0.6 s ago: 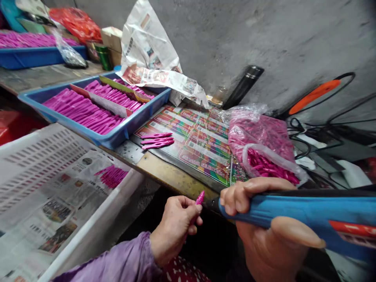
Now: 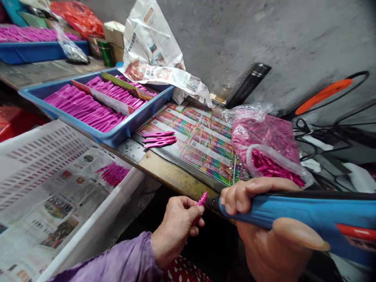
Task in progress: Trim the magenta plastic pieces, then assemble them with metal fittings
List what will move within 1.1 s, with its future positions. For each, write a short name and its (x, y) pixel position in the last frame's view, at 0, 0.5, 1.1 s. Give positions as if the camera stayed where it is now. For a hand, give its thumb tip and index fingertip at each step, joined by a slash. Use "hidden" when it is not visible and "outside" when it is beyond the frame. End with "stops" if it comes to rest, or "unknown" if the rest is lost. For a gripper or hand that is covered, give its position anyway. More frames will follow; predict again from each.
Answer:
magenta plastic piece: (202, 200) (202, 200) (181, 165)
blue electric handheld tool: (316, 219) (293, 209) (329, 234)
left hand: (203, 209)/(200, 212) (201, 208)/(200, 211) (177, 170)/(178, 171)
right hand: (308, 233)/(258, 193) (277, 223)/(242, 189) (312, 226)/(273, 208)

